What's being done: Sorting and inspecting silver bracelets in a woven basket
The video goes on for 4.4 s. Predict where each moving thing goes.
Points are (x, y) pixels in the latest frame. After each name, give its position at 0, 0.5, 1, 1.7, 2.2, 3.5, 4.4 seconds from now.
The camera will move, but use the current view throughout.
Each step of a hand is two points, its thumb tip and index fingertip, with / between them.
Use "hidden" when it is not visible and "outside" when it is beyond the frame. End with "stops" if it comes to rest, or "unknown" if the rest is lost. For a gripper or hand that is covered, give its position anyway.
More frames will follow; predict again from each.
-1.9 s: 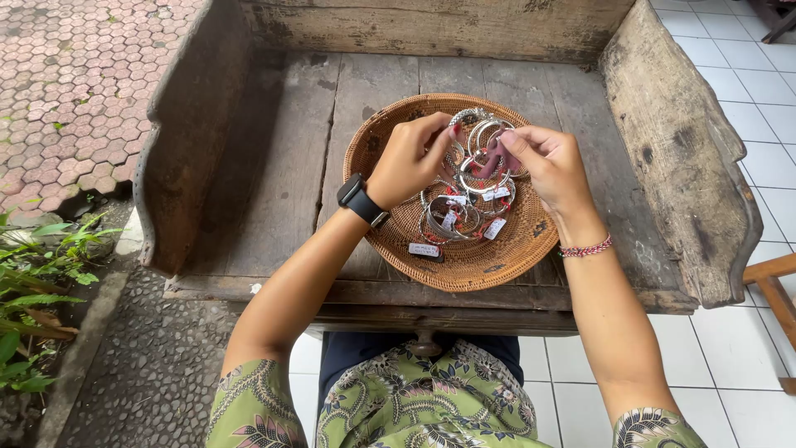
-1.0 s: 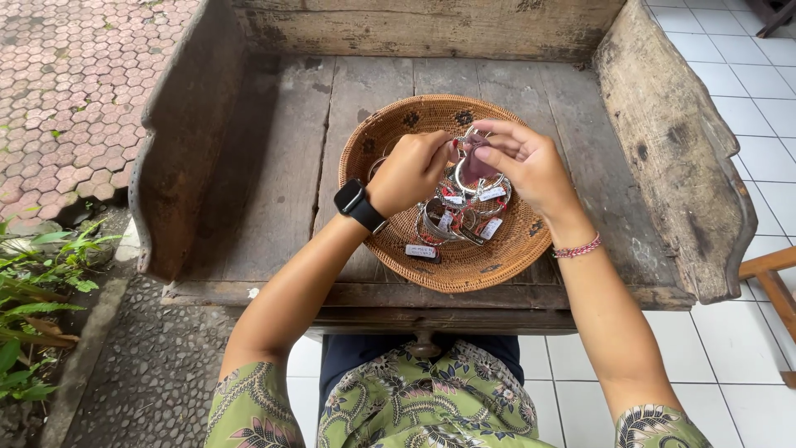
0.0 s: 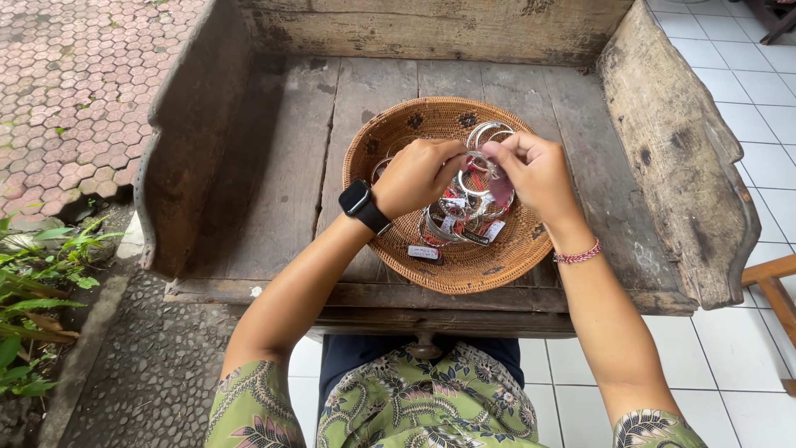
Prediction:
maroon polishing cloth: (501, 184) (509, 140) (489, 153) (484, 166) (485, 171) (507, 146) (500, 149)
braided silver cuff bracelet: (479, 164) (475, 153) (475, 141) (474, 151) stops
left hand: (460, 160)/(462, 167) (463, 149)/(468, 149) (462, 153)/(467, 151) (459, 167)/(474, 162) (459, 162)/(470, 157) (461, 161)/(470, 156) (460, 157)/(467, 146)
right hand: (489, 143)/(490, 160) (514, 134)/(502, 127) (493, 144)/(493, 140) (483, 156)/(483, 163) (486, 164)/(479, 161) (515, 123)/(502, 134) (503, 139)/(493, 135)

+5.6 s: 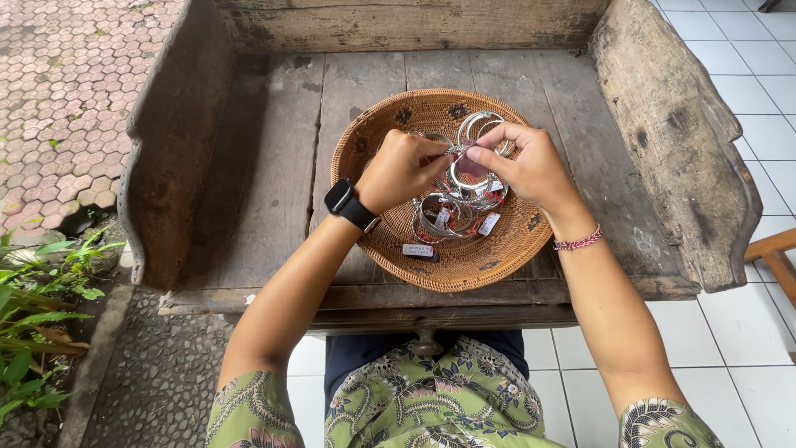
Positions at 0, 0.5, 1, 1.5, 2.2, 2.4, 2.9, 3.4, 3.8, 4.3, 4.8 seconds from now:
maroon polishing cloth: (474, 165) (475, 165) (474, 163) (475, 164) (474, 167) (479, 164) (487, 162) (495, 141) (489, 146) (488, 146) (483, 142)
braided silver cuff bracelet: (458, 151) (458, 151) (460, 153) (461, 153) (460, 158) (463, 153) (464, 151) (465, 151) (463, 157) (467, 182) (467, 180)
right hand: (468, 154)/(472, 150) (470, 155)/(474, 151) (474, 157)/(475, 154) (476, 155)/(475, 153) (466, 159)/(471, 158) (477, 153)/(474, 154) (478, 159)/(473, 155) (498, 120)/(482, 121) (498, 121)/(473, 128) (481, 140)/(466, 136) (475, 136)/(475, 124)

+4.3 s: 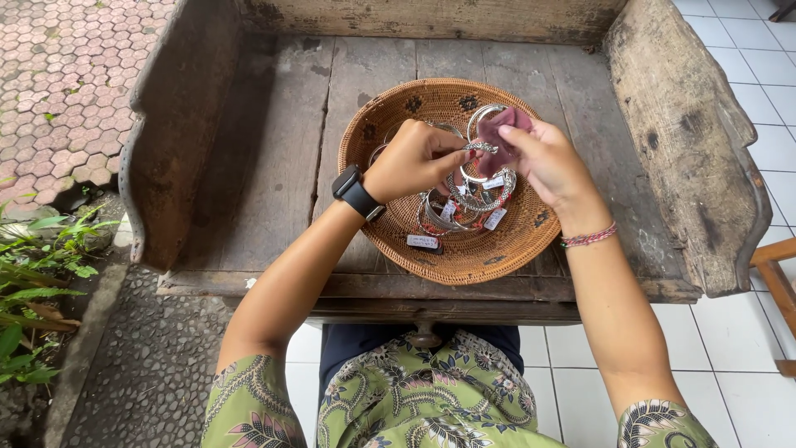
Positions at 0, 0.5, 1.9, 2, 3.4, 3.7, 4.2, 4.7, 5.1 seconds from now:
maroon polishing cloth: (502, 138) (498, 134) (479, 153) stops
braided silver cuff bracelet: (480, 174) (479, 172) (466, 175) (466, 176) (466, 184) (466, 186) (464, 187) (463, 182) (462, 180)
left hand: (463, 161)/(473, 151) (461, 158)/(469, 152) (452, 154)/(455, 169) (453, 157)/(456, 174) (455, 164)/(458, 178) (455, 162)/(459, 174) (454, 164)/(463, 159) (452, 156)/(465, 152) (450, 153)/(463, 151)
right hand: (497, 132)/(481, 127) (490, 127)/(491, 115) (476, 155)/(477, 144) (475, 156)/(477, 145) (473, 161)/(477, 152) (472, 161)/(478, 155) stops

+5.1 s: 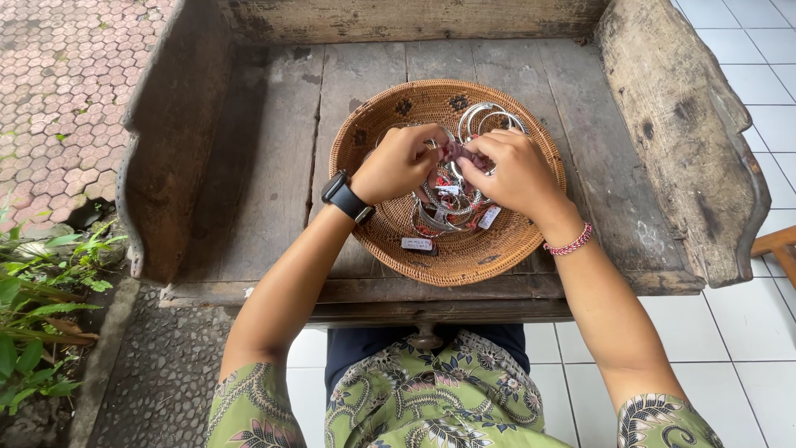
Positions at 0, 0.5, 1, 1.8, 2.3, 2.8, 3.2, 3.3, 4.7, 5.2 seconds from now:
maroon polishing cloth: (465, 154) (463, 159) (463, 158) (467, 157) (466, 159) (464, 158) (461, 156) (464, 155) (488, 135) (498, 140)
braided silver cuff bracelet: (453, 180) (452, 186) (451, 186) (452, 186) (451, 185) (450, 186) (451, 186) (452, 182) (432, 108) (439, 112)
left hand: (439, 154)/(453, 151) (442, 156)/(455, 157) (441, 154)/(451, 153) (443, 155)/(457, 156) (443, 155)/(455, 153) (441, 156)/(453, 156) (440, 155)/(452, 153) (439, 151)/(451, 150) (413, 108)/(419, 102) (419, 113)/(424, 105)
right hand: (461, 159)/(466, 159) (458, 163)/(472, 165) (457, 163)/(472, 166) (461, 165)/(477, 168) (462, 163)/(472, 167) (460, 167)/(469, 167) (459, 162)/(467, 164) (462, 159)/(467, 161) (501, 123)/(478, 119) (505, 116)/(487, 122)

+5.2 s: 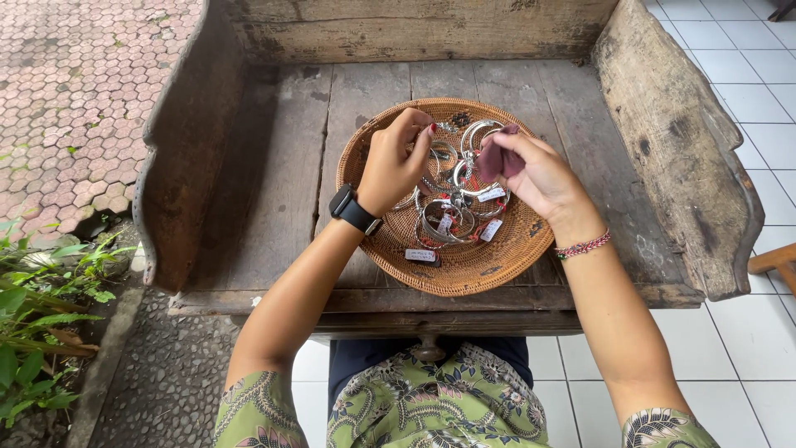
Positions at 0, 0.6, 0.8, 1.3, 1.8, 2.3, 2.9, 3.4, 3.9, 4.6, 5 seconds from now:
maroon polishing cloth: (499, 156) (476, 169) (474, 165) (478, 170) (487, 162) (488, 156) (489, 150) (496, 148) (496, 141) (488, 155) (488, 147)
braided silver cuff bracelet: (442, 128) (449, 135) (447, 134) (456, 141) (466, 138) (466, 143) (462, 141) (469, 145) (470, 134) (476, 125) (461, 121)
left hand: (423, 130)/(428, 122) (428, 130)/(434, 125) (425, 130)/(433, 124) (437, 134)/(444, 133) (442, 138)/(441, 146) (447, 152)/(441, 159) (440, 144)/(434, 158) (451, 154)/(445, 174) (444, 143)/(442, 161) (454, 151)/(448, 153) (455, 156)/(451, 152)
right hand: (505, 132)/(487, 138) (474, 155)/(467, 158) (466, 161)/(461, 158) (479, 167)/(464, 176) (492, 145)/(470, 161) (477, 138)/(488, 163) (471, 145)/(479, 146) (484, 143)/(487, 138) (498, 126)/(502, 129) (495, 132)/(486, 140) (507, 149)/(493, 137)

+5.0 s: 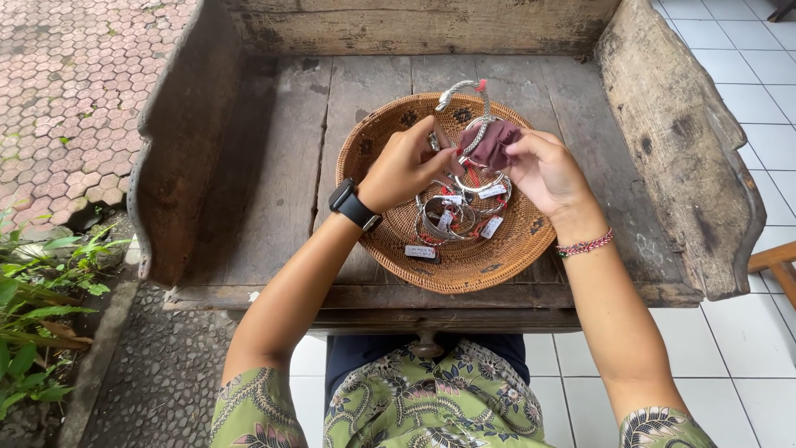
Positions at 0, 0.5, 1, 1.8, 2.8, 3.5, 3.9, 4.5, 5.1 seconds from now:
maroon polishing cloth: (490, 144) (485, 146) (483, 143) (485, 150) (477, 165) (486, 153) (477, 169) (482, 145) (481, 157)
braided silver cuff bracelet: (464, 117) (448, 110) (455, 118) (464, 126) (460, 122) (468, 136) (463, 127) stops
left hand: (457, 153)/(454, 149) (456, 152)/(457, 145) (453, 158)/(454, 151) (462, 171)/(466, 166) (459, 166)/(459, 170) (459, 182)/(465, 187) (458, 170)/(460, 173) (452, 138)/(447, 136) (434, 129)/(432, 142)
right hand: (509, 146)/(495, 135) (501, 156)/(484, 135) (513, 130)/(491, 130) (484, 144)/(484, 135) (472, 153)/(476, 141) (488, 135)/(488, 136) (472, 152)/(471, 153) (480, 137)/(485, 133) (470, 146)/(484, 145)

